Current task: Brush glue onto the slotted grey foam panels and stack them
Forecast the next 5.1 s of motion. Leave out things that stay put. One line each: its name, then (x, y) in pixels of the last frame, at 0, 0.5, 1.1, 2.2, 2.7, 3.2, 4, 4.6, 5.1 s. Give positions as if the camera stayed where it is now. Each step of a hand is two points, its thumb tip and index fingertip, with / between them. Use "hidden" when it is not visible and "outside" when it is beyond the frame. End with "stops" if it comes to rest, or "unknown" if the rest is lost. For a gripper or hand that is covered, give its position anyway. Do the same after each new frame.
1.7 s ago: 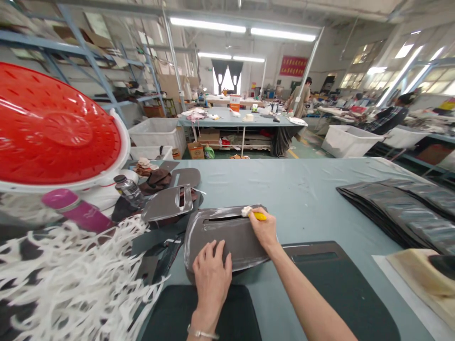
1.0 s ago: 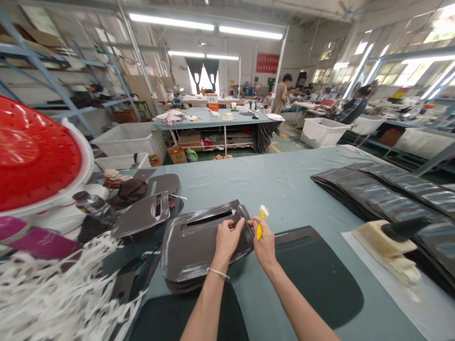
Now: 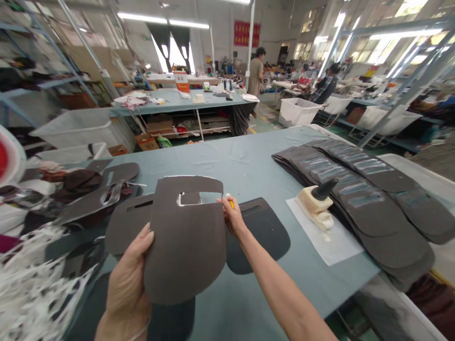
yellow-handled glue brush: (254, 214) (290, 222) (282, 212) stops
slotted grey foam panel: (186, 237) (256, 246) (257, 239) stops
left hand: (154, 235)/(158, 220) (228, 250)/(223, 257) (230, 246)/(224, 241) (228, 250)/(225, 243) stops

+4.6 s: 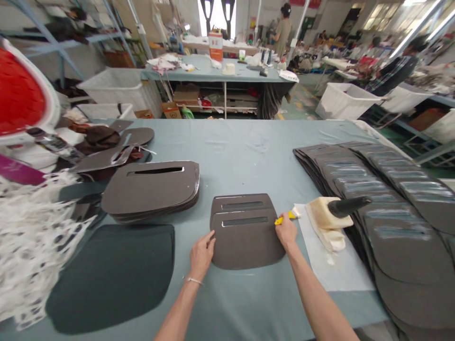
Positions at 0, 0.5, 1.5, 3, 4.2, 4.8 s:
yellow-handled glue brush: (287, 217) (284, 217) (205, 249) (293, 236) (284, 213) (274, 176)
slotted grey foam panel: (247, 240) (246, 239) (241, 181) stops
dark green fabric piece: (115, 276) (115, 276) (153, 285) (251, 264) (250, 261) (247, 211)
left hand: (213, 240)/(213, 232) (212, 241)/(212, 233) (181, 277)/(186, 275) (231, 276)/(234, 260) (219, 227)/(213, 224) (224, 187)/(216, 177)
right hand: (281, 222)/(280, 219) (280, 222)/(280, 219) (197, 266)/(197, 262) (287, 245)/(285, 240) (274, 220)/(276, 214) (268, 186)/(267, 179)

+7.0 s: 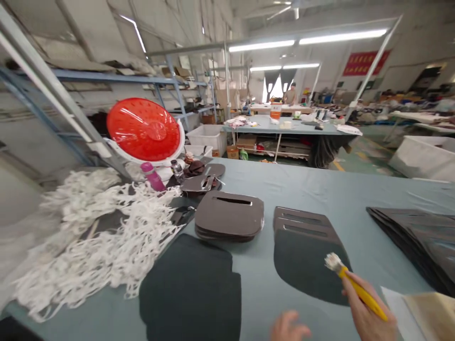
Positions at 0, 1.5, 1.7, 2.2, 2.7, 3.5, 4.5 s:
yellow-handled glue brush: (353, 284) (262, 198) (260, 222) (245, 232) (228, 200) (238, 210) (268, 221)
right hand: (347, 286)/(348, 276) (263, 197)/(263, 202) (258, 217)/(258, 223) (239, 230)/(242, 231) (228, 198)/(229, 200) (236, 209)/(236, 210) (257, 220)/(261, 217)

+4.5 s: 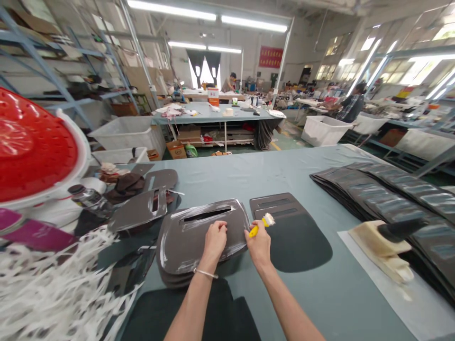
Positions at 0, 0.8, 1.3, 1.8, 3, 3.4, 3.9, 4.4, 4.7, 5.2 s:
yellow-handled glue brush: (260, 225) (253, 234) (317, 238) (342, 230) (323, 215) stops
slotted grey foam panel: (203, 235) (213, 233) (270, 264) (303, 255) (298, 244) (297, 243) stops
left hand: (223, 226)/(226, 224) (225, 228)/(221, 225) (287, 276)/(269, 253) (284, 254)/(277, 251) (277, 246)/(270, 237) stops
right hand: (249, 230)/(251, 224) (242, 241)/(242, 237) (312, 234)/(308, 234) (334, 233)/(336, 232) (318, 222)/(318, 219) stops

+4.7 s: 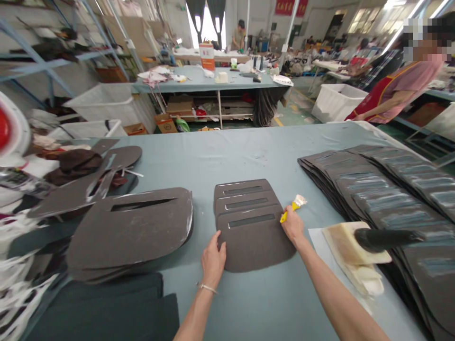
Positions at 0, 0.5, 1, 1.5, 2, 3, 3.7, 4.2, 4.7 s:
yellow-handled glue brush: (291, 208) (291, 209) (289, 227) (208, 303) (271, 257) (244, 219) (173, 201) (113, 191) (6, 260)
slotted grey foam panel: (256, 239) (253, 240) (255, 235) (251, 223) stops
dark green fabric piece: (110, 319) (110, 319) outside outside (222, 309) (210, 283) stops
slotted grey foam panel: (134, 227) (134, 227) (134, 227) (134, 227) (134, 227) (134, 227) (123, 235) (113, 239) (117, 236)
left hand: (223, 244)/(219, 232) (223, 242)/(220, 232) outside/(146, 331) outside (188, 305)/(178, 298) (78, 263)/(64, 257) (48, 257)/(39, 251) (74, 274)/(51, 282) (94, 283)/(94, 265)
right hand: (285, 216)/(285, 213) (286, 217)/(285, 213) (276, 237)/(277, 234) (195, 326)/(198, 320) (261, 269)/(262, 265) (224, 231)/(235, 223) (159, 210)/(166, 205) (102, 203)/(113, 200) outside/(9, 258)

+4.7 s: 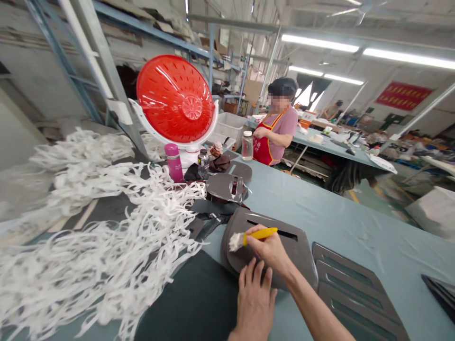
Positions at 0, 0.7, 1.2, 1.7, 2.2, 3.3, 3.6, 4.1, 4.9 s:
yellow-handled glue brush: (252, 237) (322, 234) (369, 334) outside (277, 240) (324, 269) (344, 281) (341, 283) outside
slotted grey foam panel: (270, 248) (270, 248) (270, 248) (270, 248) (270, 248) (270, 248) (269, 250) (276, 251) outside
left hand: (273, 289)/(273, 272) (268, 286)/(276, 271) (272, 283)/(275, 269) (248, 254)/(251, 246) (258, 263)/(260, 252) (259, 265)/(261, 252) (291, 257)/(291, 253) (312, 250)/(306, 253) outside
right hand: (251, 236)/(248, 234) (319, 229)/(316, 231) (362, 325)/(356, 329) (351, 338)/(348, 333) (281, 240)/(276, 238) unknown

